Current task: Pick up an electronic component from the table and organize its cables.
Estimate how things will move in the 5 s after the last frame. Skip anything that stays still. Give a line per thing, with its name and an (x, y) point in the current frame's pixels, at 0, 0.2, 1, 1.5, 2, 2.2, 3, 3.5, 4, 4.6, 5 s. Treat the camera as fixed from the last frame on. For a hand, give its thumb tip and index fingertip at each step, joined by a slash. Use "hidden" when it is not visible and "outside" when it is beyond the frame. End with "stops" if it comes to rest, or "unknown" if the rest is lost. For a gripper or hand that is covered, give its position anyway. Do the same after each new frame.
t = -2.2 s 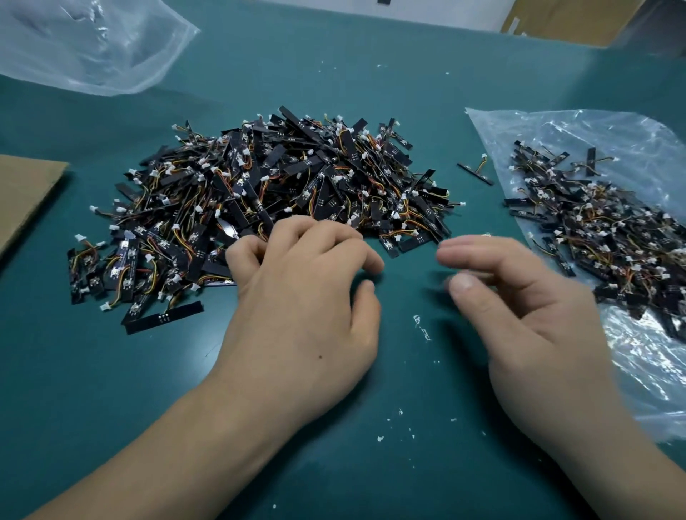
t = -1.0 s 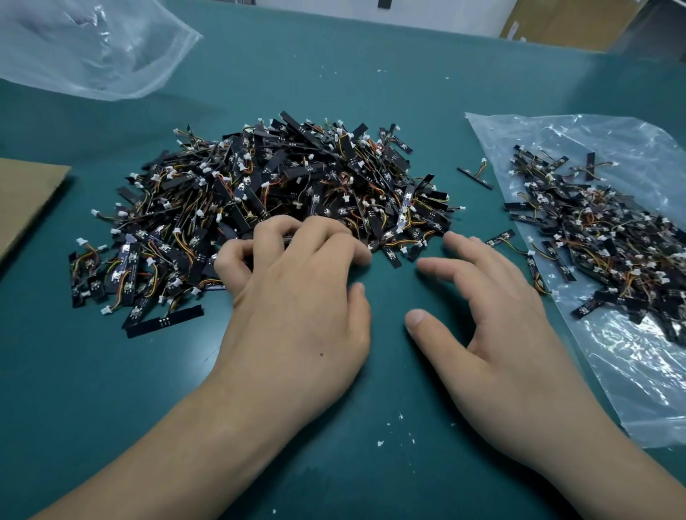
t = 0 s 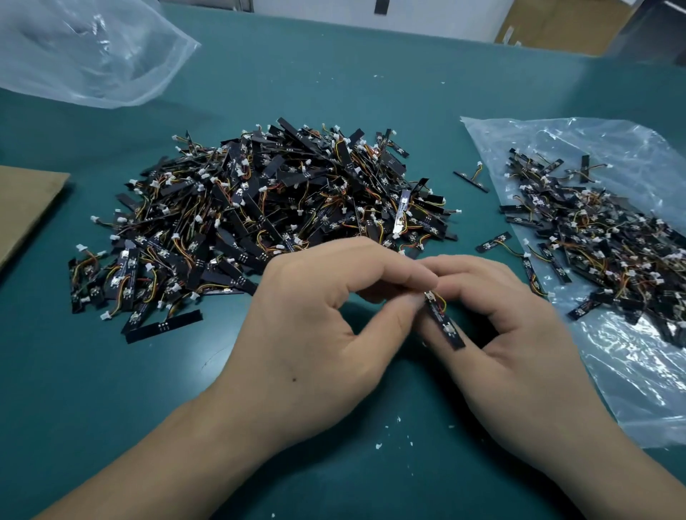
black circuit strip with wires and white plug: (444, 318) (437, 308) (453, 290) (439, 292) (429, 286) (432, 286) (430, 282) (435, 298) (441, 315) (443, 326) (444, 332)
left hand: (420, 280)/(424, 277) (402, 277)/(415, 273) (404, 309)/(360, 259) (416, 296)/(413, 295) (396, 280)/(386, 308) (402, 286)/(383, 312) (402, 259)/(397, 297) (413, 283)/(399, 322) (421, 303)/(406, 337) (423, 311)/(402, 346) (426, 317)/(405, 352)
right hand: (415, 313)/(406, 302) (421, 318)/(416, 276) (456, 284)/(446, 284) (443, 298)/(441, 276) (448, 285)/(447, 300) (453, 283)/(450, 298) (445, 293)/(428, 302) (457, 300)/(445, 336) (459, 311)/(448, 351) (459, 324)/(467, 375) (459, 328)/(471, 375)

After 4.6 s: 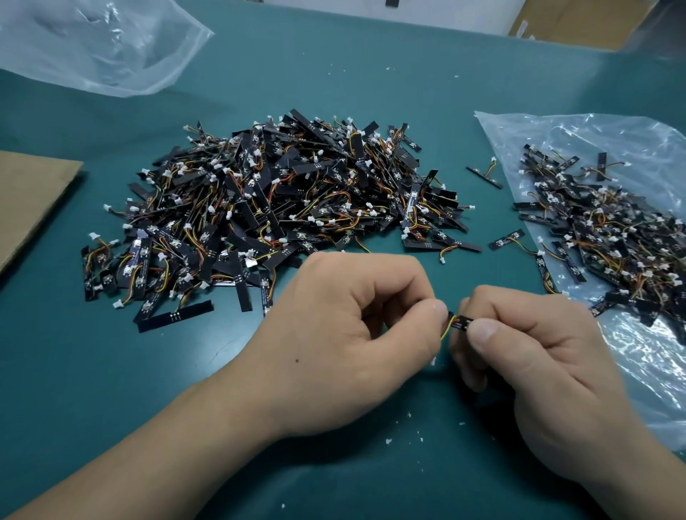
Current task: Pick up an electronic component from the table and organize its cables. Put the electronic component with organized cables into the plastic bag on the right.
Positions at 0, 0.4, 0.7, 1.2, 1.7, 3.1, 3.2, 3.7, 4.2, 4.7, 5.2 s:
black circuit strip with wires and white plug: (458, 322) (459, 328) (456, 321) (457, 335) hidden hidden hidden hidden hidden hidden hidden
black circuit strip with wires and white plug: hidden hidden hidden hidden hidden (450, 280) (450, 288) (450, 283) (462, 284) (460, 280) (467, 300)
left hand: (438, 306)/(416, 341) (441, 312)/(419, 346) (436, 313)/(415, 346) (435, 315)/(417, 349) (368, 269)/(364, 214) (422, 274)/(438, 263) (435, 285)/(446, 274) (437, 288)/(435, 284) (438, 286)/(445, 275) (445, 286)/(448, 276) (450, 293)/(448, 326)
right hand: (475, 319)/(480, 372) (474, 324)/(484, 371) (472, 318)/(477, 366) (469, 332)/(489, 380) (520, 258)/(513, 206) (468, 290)/(442, 253) (468, 286)/(440, 285) (475, 269)/(450, 299) (433, 305)/(433, 313) (460, 285)/(449, 322) (484, 296)/(459, 344)

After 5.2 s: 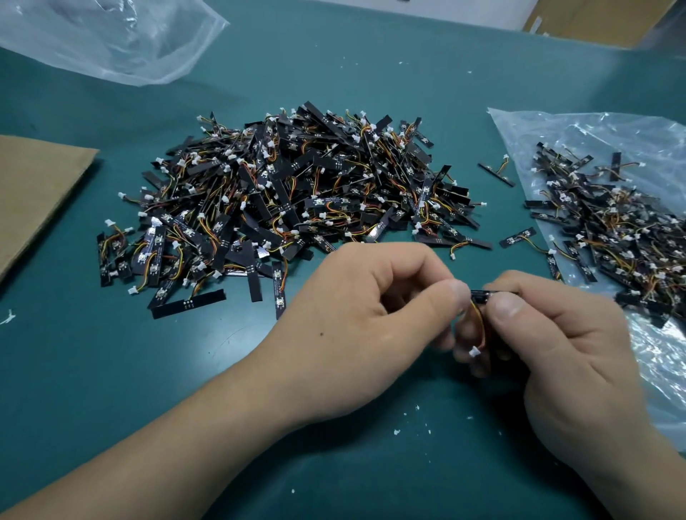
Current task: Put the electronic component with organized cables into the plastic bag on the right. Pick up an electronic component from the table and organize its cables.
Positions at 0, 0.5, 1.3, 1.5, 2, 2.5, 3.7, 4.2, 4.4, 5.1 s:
black circuit strip with wires and white plug: (479, 296) (479, 294) (473, 305) (473, 307) (472, 305) (467, 313) (476, 341) (608, 223) hidden hidden
left hand: (463, 289)/(459, 321) (460, 295)/(452, 324) (456, 302)/(433, 332) (453, 301)/(430, 332) (449, 294)/(429, 329) (445, 297)/(422, 332) (463, 326)/(419, 363) (382, 211)/(357, 279) (392, 227)/(392, 257) (390, 241)/(411, 231)
right hand: (497, 293)/(469, 340) (512, 286)/(473, 332) (497, 297)/(480, 359) (493, 300)/(479, 357) (492, 299)/(473, 360) (486, 307)/(467, 360) (484, 325)/(495, 378) (599, 245)/(564, 271) (596, 237)/(575, 203) (463, 297)/(437, 287)

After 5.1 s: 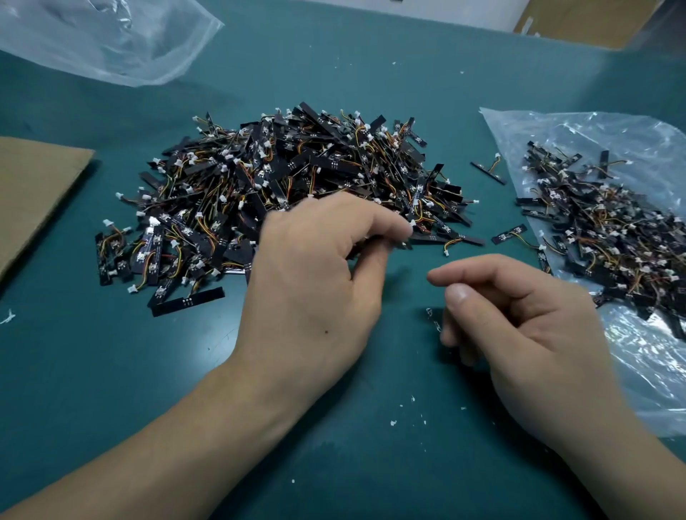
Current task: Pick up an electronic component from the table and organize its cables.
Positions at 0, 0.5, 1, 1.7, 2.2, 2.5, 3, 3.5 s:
black circuit strip with wires and white plug: (394, 241) (452, 281) (451, 265) (450, 273) (440, 279) (439, 286) (445, 291) (447, 289)
left hand: (386, 239)/(406, 229) (436, 271)/(441, 246) (462, 259)/(437, 261) (439, 270)/(435, 275) (437, 263)/(415, 286) (436, 266)/(416, 288) (446, 281)/(433, 296) (448, 280)/(435, 296)
right hand: (457, 292)/(431, 284) (453, 294)/(440, 284) (456, 278)/(442, 276) (455, 290)/(434, 295) (448, 299)/(426, 308) (444, 304)/(428, 320) (428, 320)/(446, 370) (432, 321)/(449, 367)

